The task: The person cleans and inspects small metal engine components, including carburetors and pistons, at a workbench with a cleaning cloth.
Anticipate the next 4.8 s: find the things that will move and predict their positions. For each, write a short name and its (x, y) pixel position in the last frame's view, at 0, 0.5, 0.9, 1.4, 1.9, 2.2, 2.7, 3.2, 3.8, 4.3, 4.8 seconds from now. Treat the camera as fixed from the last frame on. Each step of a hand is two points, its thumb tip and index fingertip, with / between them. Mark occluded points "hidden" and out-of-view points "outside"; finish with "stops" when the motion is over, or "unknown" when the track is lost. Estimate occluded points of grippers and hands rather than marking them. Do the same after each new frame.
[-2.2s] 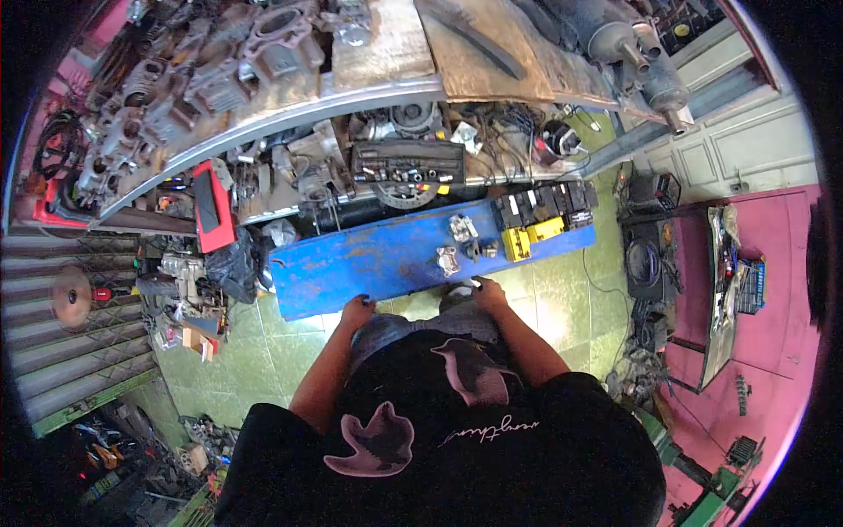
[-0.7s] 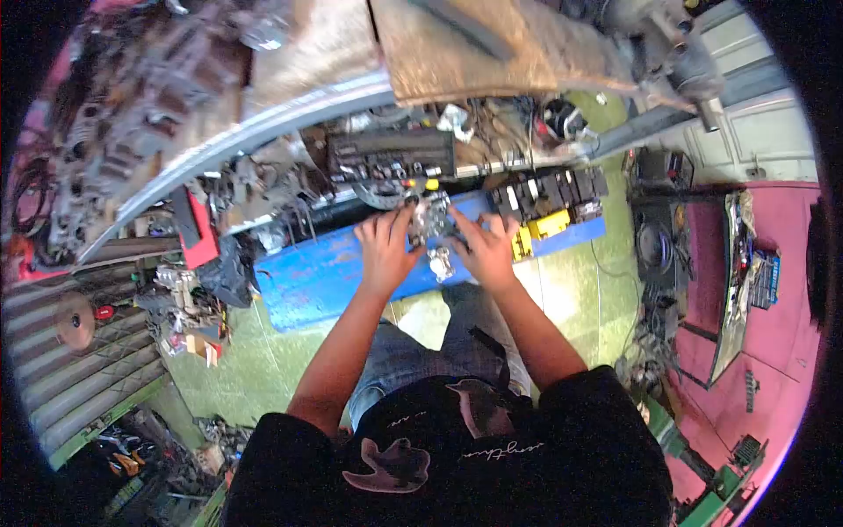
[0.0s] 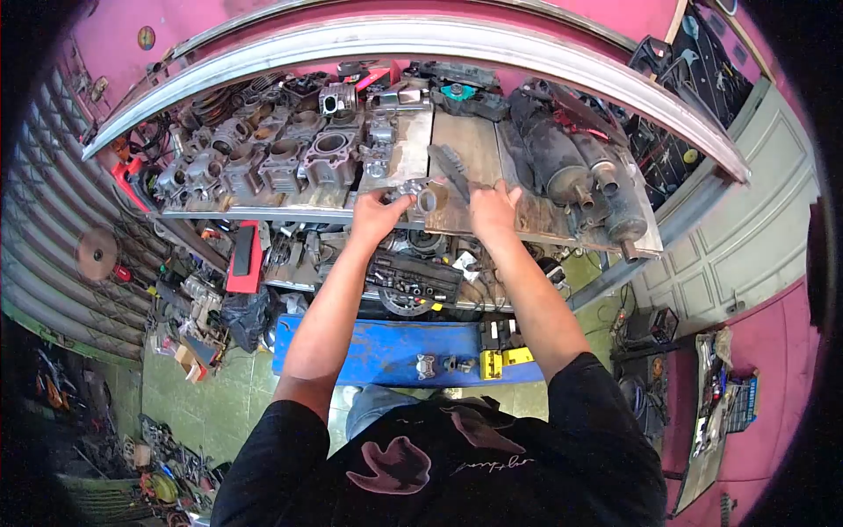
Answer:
silver carburetor with round bore: (418, 196) (411, 184) (404, 187) (412, 187) (411, 182) (411, 180) (410, 180) (443, 196) (444, 193) stops
long dark wire brush: (457, 177) (472, 191) (433, 199) (436, 203) (433, 191) (435, 231) (415, 248) (459, 188) (450, 196) (465, 188) (482, 199)
left hand: (412, 199)/(393, 194) (399, 167)/(385, 185) (396, 163)/(390, 181) (405, 160)/(397, 172) (392, 162)/(388, 178) (391, 160)/(385, 177) (390, 158)/(386, 173) (436, 167)/(439, 195) (439, 217)/(434, 174) (443, 219)/(432, 182) (446, 214)/(434, 177)
right hand: (474, 210)/(474, 184) (472, 221)/(487, 193) (444, 249)/(447, 217) (437, 257)/(445, 224) (429, 218)/(445, 195) (426, 273)/(443, 240) (414, 299)/(428, 265) (453, 239)/(469, 207) (450, 239)/(461, 209) (458, 232)/(473, 202) (470, 239)/(490, 211)

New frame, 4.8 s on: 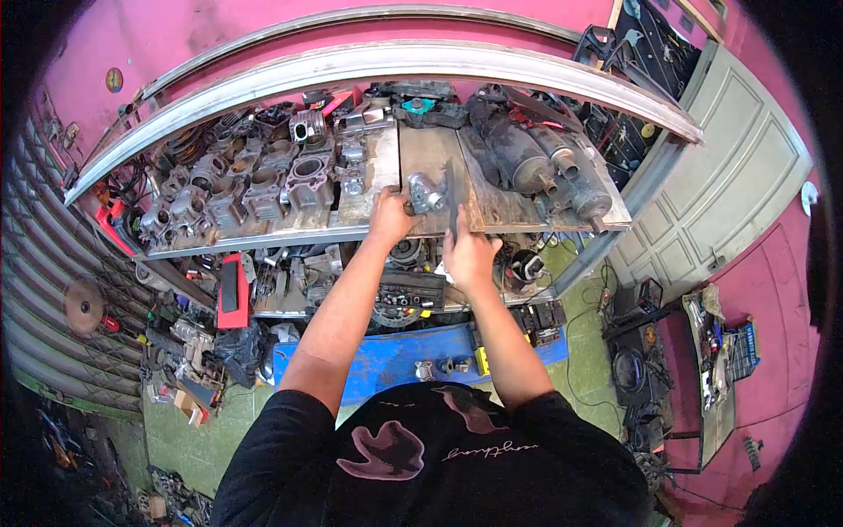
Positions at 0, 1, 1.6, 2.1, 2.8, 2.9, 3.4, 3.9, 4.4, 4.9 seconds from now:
silver carburetor with round bore: (423, 195) (406, 196) (397, 199) (395, 199) (406, 194) (409, 191) (432, 198) stops
long dark wire brush: (454, 200) (457, 216) (417, 196) (407, 195) (424, 195) (447, 216) (461, 213) (461, 222) (450, 231) (464, 232)
left hand: (423, 219)/(407, 187) (419, 217)/(390, 177) (410, 225)/(391, 183) (411, 221)/(393, 183) (420, 222)/(401, 178) (425, 217)/(403, 174) (431, 232)/(427, 181) (436, 223)/(416, 196) (431, 226)/(417, 192) (436, 230)/(420, 188)
right hand: (449, 237)/(464, 209) (465, 254)/(469, 225) (417, 227)/(422, 192) (413, 243)/(417, 209) (433, 230)/(439, 197) (448, 252)/(457, 220) (456, 240)/(471, 219) (444, 250)/(463, 234) (438, 257)/(462, 233) (463, 268)/(477, 237)

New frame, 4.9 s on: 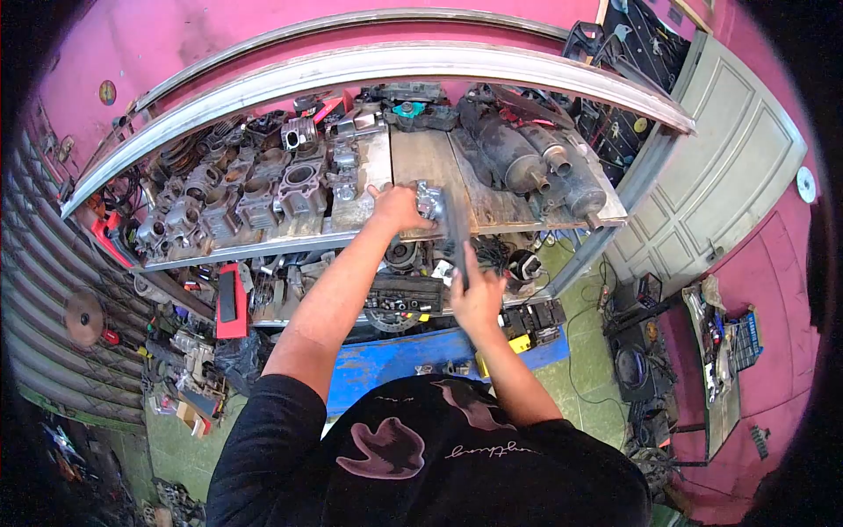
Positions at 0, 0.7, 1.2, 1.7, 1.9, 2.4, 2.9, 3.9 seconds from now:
silver carburetor with round bore: (428, 202) (399, 195) (384, 192) (383, 178) (379, 174) (381, 164) (380, 156) (374, 153)
long dark wire brush: (457, 233) (459, 173) (471, 185) stops
left hand: (429, 232)/(412, 192) (389, 218)/(375, 179) (380, 216)/(373, 185) (382, 203)/(380, 179) (380, 202)/(374, 175) (382, 186)/(373, 162) (391, 189)/(369, 161) (387, 189)/(376, 163)
right hand: (458, 269)/(471, 237) (463, 207)/(464, 187) (394, 210)/(392, 186) (392, 193)/(393, 176) (396, 183)/(389, 175) (399, 168)/(394, 169) (396, 163)/(396, 166) (393, 163)/(386, 149)

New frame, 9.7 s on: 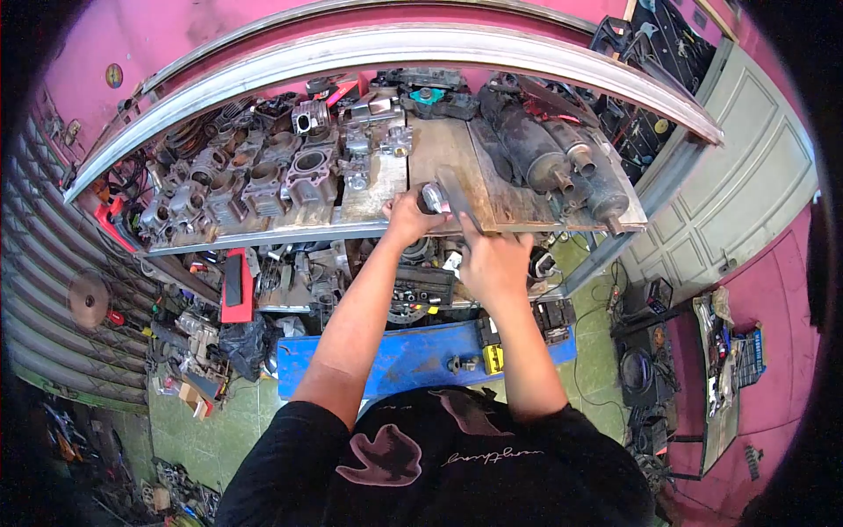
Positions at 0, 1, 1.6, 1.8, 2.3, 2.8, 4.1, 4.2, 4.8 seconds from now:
carburetor with shiny float bowl: (433, 199) (434, 199) (437, 200) (430, 191) (439, 184) (438, 185) (439, 184) stops
long dark wire brush: (460, 206) (453, 208) (466, 221) (464, 201) (466, 184) (455, 185) (450, 177) (455, 166) (460, 171)
left hand: (450, 221)/(428, 186) (450, 225)/(419, 183) (447, 223)/(428, 185) (442, 216)/(419, 175) (455, 210)/(426, 171) (454, 210)/(427, 174) (454, 208)/(431, 168) (458, 203)/(434, 169) (460, 205)/(437, 169)
right hand: (466, 237)/(462, 204) (465, 255)/(466, 221) (470, 268)/(475, 236) (469, 247)/(475, 212) (480, 219)/(475, 184) (465, 223)/(458, 193) (457, 214)/(463, 181) (458, 200)/(465, 172) (469, 202)/(472, 174)

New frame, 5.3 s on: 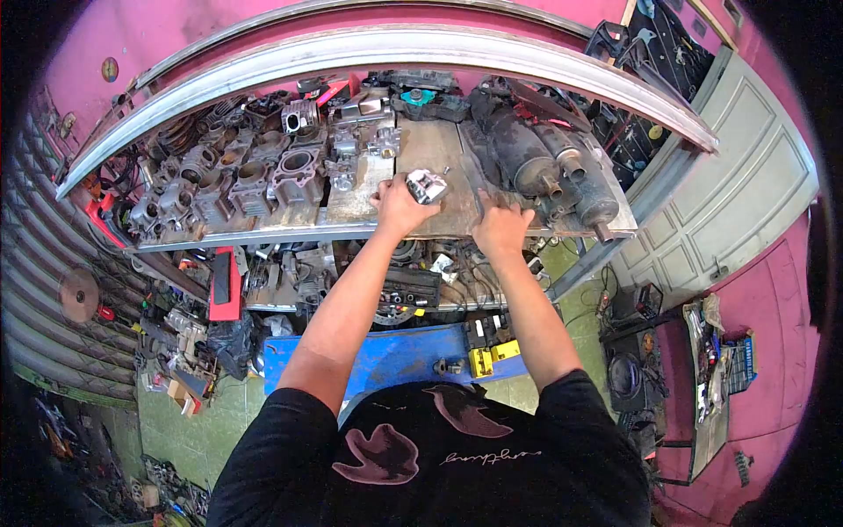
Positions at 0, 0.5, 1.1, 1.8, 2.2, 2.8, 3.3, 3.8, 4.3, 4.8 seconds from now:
carburetor with shiny float bowl: (424, 186) (402, 198) (402, 198) (402, 199) (402, 199) (402, 198) (375, 187) (377, 178) (381, 176) (386, 183)
long dark wire brush: (478, 186) (476, 168) (495, 190) stops
left hand: (436, 209)/(411, 177) (413, 222)/(384, 184) (411, 223)/(385, 184) (412, 223)/(384, 183) (413, 223)/(385, 183) (414, 223)/(387, 187) (400, 201)/(356, 188) (369, 194)/(356, 190) (380, 199)/(358, 187) (401, 209)/(361, 181)
right hand: (483, 219)/(483, 192) (482, 189)/(486, 173) (445, 176)/(444, 176) (427, 214)/(424, 208) (428, 215)/(426, 207) (424, 225)/(424, 217) (408, 192)/(405, 187) (392, 201)/(389, 182) (406, 193)/(410, 162) (408, 197)/(409, 183)

